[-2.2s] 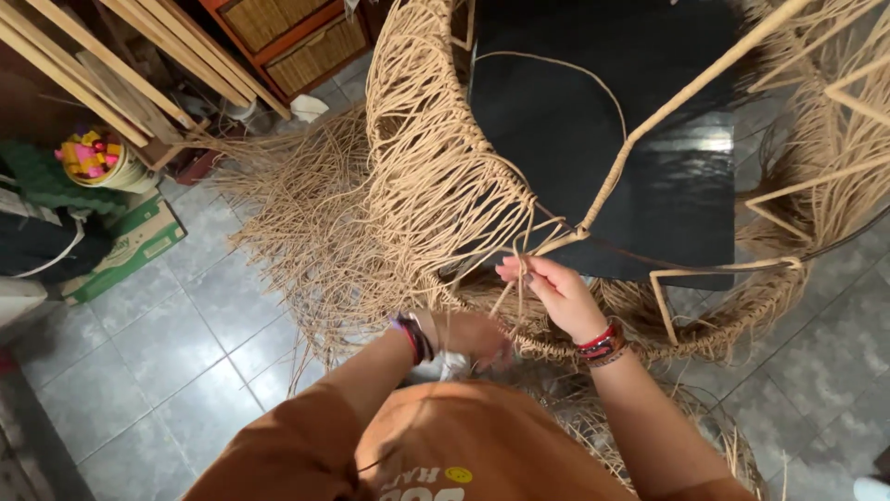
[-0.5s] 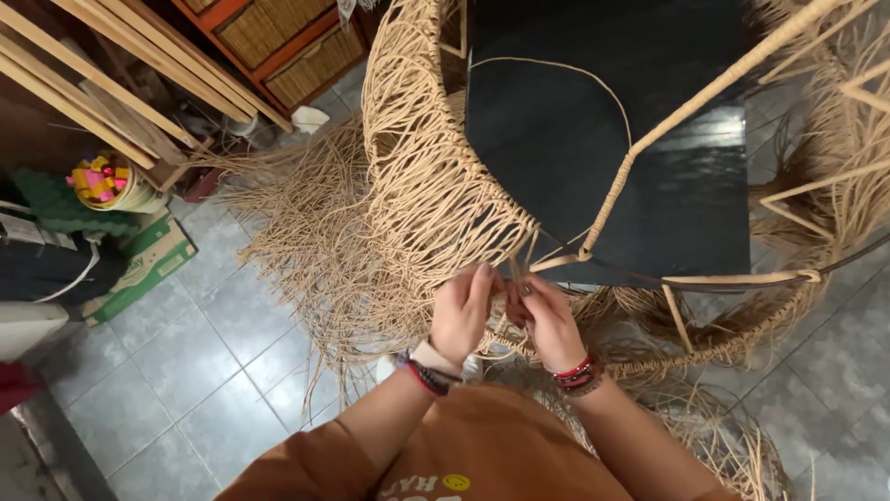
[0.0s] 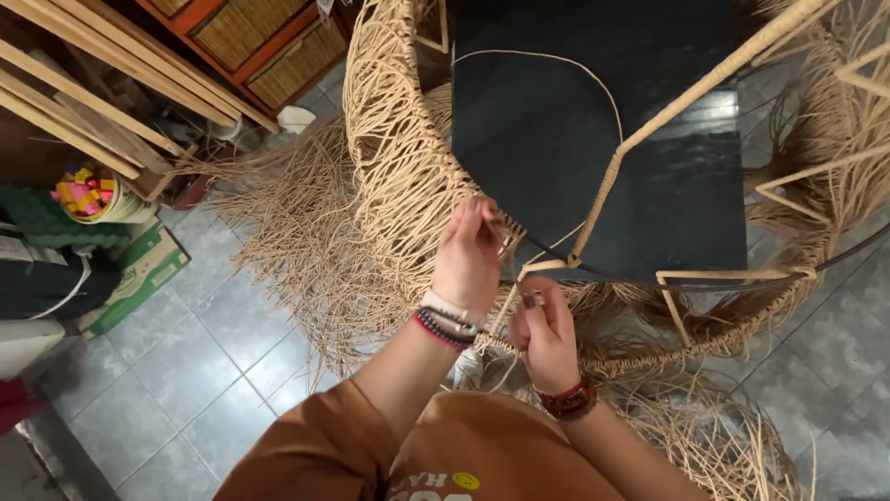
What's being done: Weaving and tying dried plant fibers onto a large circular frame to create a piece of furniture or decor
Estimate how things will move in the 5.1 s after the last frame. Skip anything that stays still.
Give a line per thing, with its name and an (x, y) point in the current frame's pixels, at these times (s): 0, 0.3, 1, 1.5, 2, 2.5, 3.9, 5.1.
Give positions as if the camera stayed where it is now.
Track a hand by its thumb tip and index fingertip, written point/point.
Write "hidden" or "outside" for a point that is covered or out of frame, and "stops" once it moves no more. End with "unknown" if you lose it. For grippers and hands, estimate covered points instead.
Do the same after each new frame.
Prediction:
tan fiber strand: (512, 262) (523, 246) (502, 262) (501, 265) (452, 267) hidden hidden hidden
left hand: (474, 199)/(485, 222) (482, 137)/(489, 167) (451, 256)/(472, 281) (497, 283)/(504, 304) (383, 315)/(388, 311) (432, 379)/(416, 339) outside outside
right hand: (528, 298)/(522, 290) (534, 297)/(520, 295) (501, 329)/(488, 345) (529, 258)/(531, 237) (529, 253)/(533, 221) (570, 486)/(596, 466) outside outside

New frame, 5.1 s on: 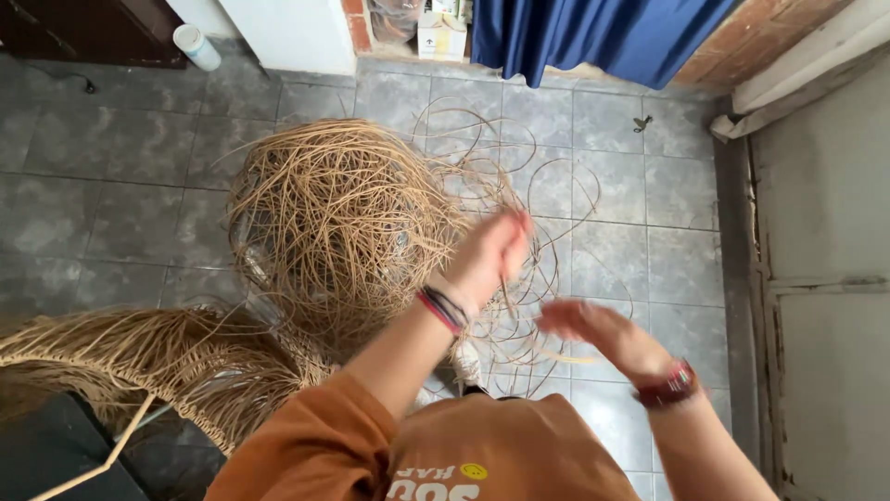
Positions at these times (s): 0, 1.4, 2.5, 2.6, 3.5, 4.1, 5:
tan fiber strand: (535, 299) (533, 278) (577, 287) (580, 271) (545, 268) (537, 291) (514, 271)
left hand: (515, 215)/(531, 229) (524, 337)/(518, 356) (546, 304)/(536, 327) (504, 357)/(502, 363) (532, 261)/(543, 262) (526, 256)/(550, 274) (440, 324)/(457, 296)
right hand: (567, 314)/(556, 332) (531, 254)/(507, 260) (574, 271)/(539, 269) (593, 241)/(563, 238) (553, 277)/(533, 289) (552, 311)/(528, 329) (567, 267)/(574, 278)

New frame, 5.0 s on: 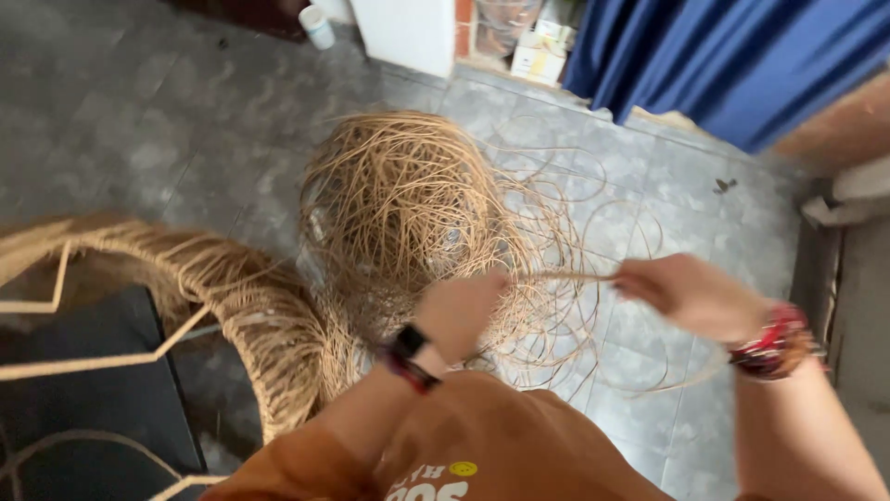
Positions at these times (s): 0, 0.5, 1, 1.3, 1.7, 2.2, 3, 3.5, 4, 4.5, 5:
tan fiber strand: (563, 277) (506, 287) (403, 394) (321, 467) outside outside outside outside outside outside outside
left hand: (479, 308)/(502, 288) (473, 320)/(487, 311) (410, 414)/(403, 383) outside outside outside outside outside outside outside outside
right hand: (617, 286)/(621, 300) (530, 282)/(530, 286) (403, 401)/(408, 391) (337, 410)/(337, 394) (242, 496)/(252, 475) outside outside outside outside outside outside

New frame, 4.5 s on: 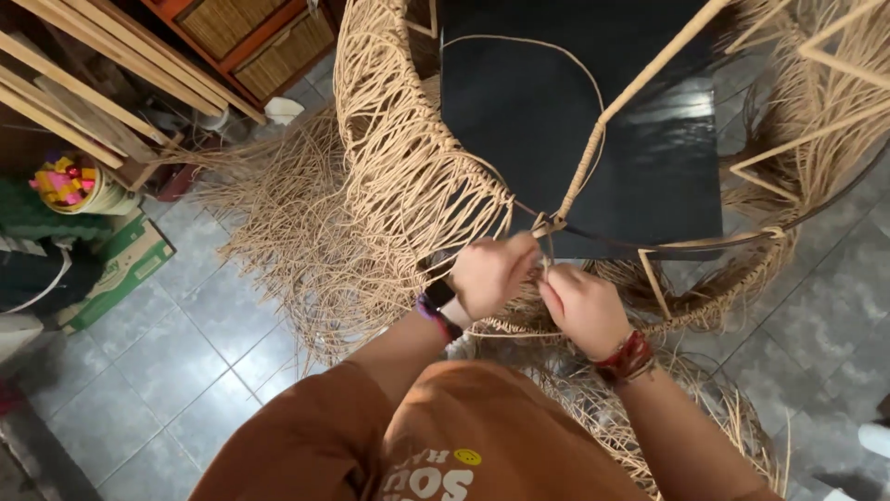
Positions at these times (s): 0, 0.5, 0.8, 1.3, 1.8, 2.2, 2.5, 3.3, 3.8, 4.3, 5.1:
tan fiber strand: (540, 248) (534, 257) (517, 262) (512, 268) (511, 266) (511, 268) (509, 263) (508, 258) (512, 269) (506, 285) (512, 264)
left hand: (535, 257)/(535, 251) (522, 303)/(526, 279) (504, 302)/(489, 323) (502, 294)/(519, 284) (508, 347)/(515, 344) (520, 294)/(528, 309) (506, 289)/(521, 294) (501, 286)/(510, 284) (497, 320)/(501, 332) (464, 367)/(472, 371) (499, 326)/(491, 323)
right hand: (540, 284)/(549, 283) (547, 278)/(536, 290) (526, 277)/(521, 277) (524, 269)/(518, 265) (527, 273)/(517, 252) (521, 268)/(513, 251) (515, 268)/(503, 250) (519, 257)/(508, 234) (529, 259)/(520, 235) (526, 275)/(516, 250) (522, 269)/(509, 247)

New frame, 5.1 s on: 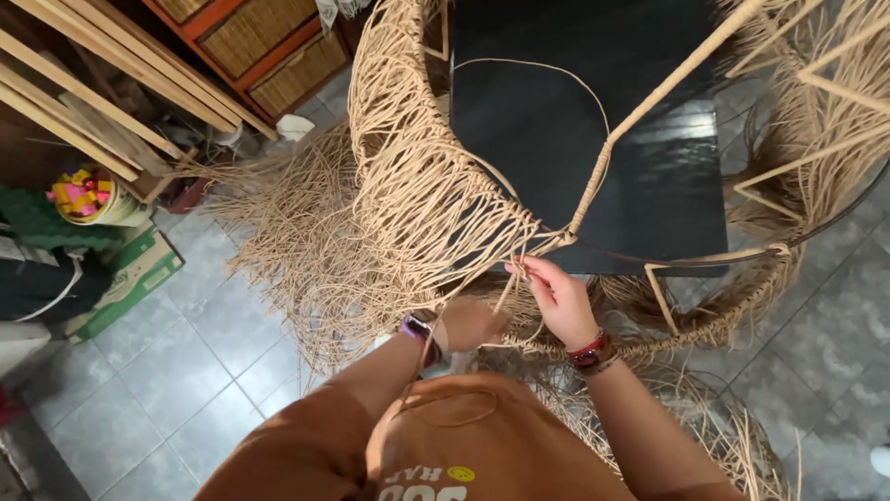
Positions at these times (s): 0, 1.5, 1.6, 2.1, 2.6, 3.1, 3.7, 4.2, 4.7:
tan fiber strand: (517, 276) (508, 264) (504, 267) (537, 231) (537, 227) (536, 224) (518, 264) (501, 251) (452, 251)
left hand: (504, 337)/(496, 334) (498, 274)/(496, 295) (511, 283)/(500, 284) (553, 196)/(543, 199) (545, 157)/(534, 163) (544, 144)/(535, 152) (518, 280)/(523, 296) (484, 286)/(484, 276) (406, 293)/(396, 276)
right hand: (528, 279)/(516, 258) (511, 277)/(496, 279) (514, 275)/(499, 280) (552, 282)/(532, 277) (543, 294)/(524, 298) (545, 303)/(526, 307) (541, 305)/(536, 296) (534, 227)/(537, 221) (522, 218)/(529, 214)

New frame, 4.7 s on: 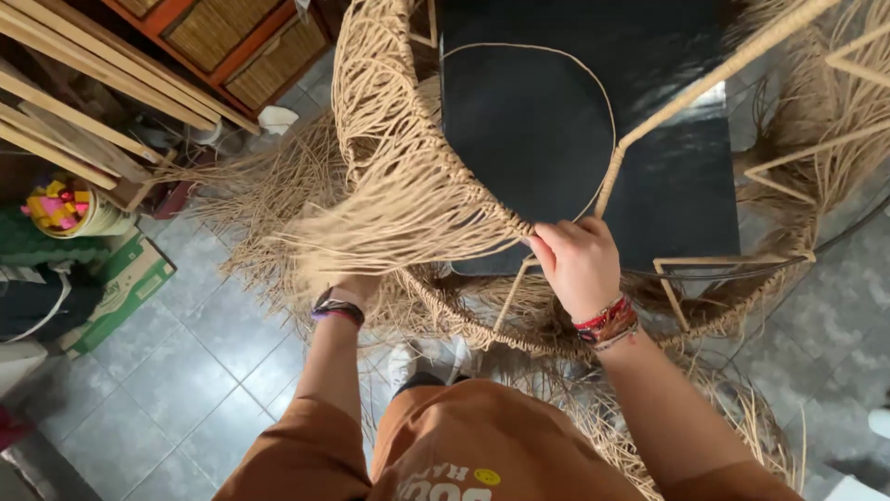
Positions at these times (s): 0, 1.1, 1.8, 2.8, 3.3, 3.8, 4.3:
left hand: (407, 301)/(395, 282) outside outside outside outside outside outside
right hand: (529, 237)/(536, 231) outside outside outside outside outside outside

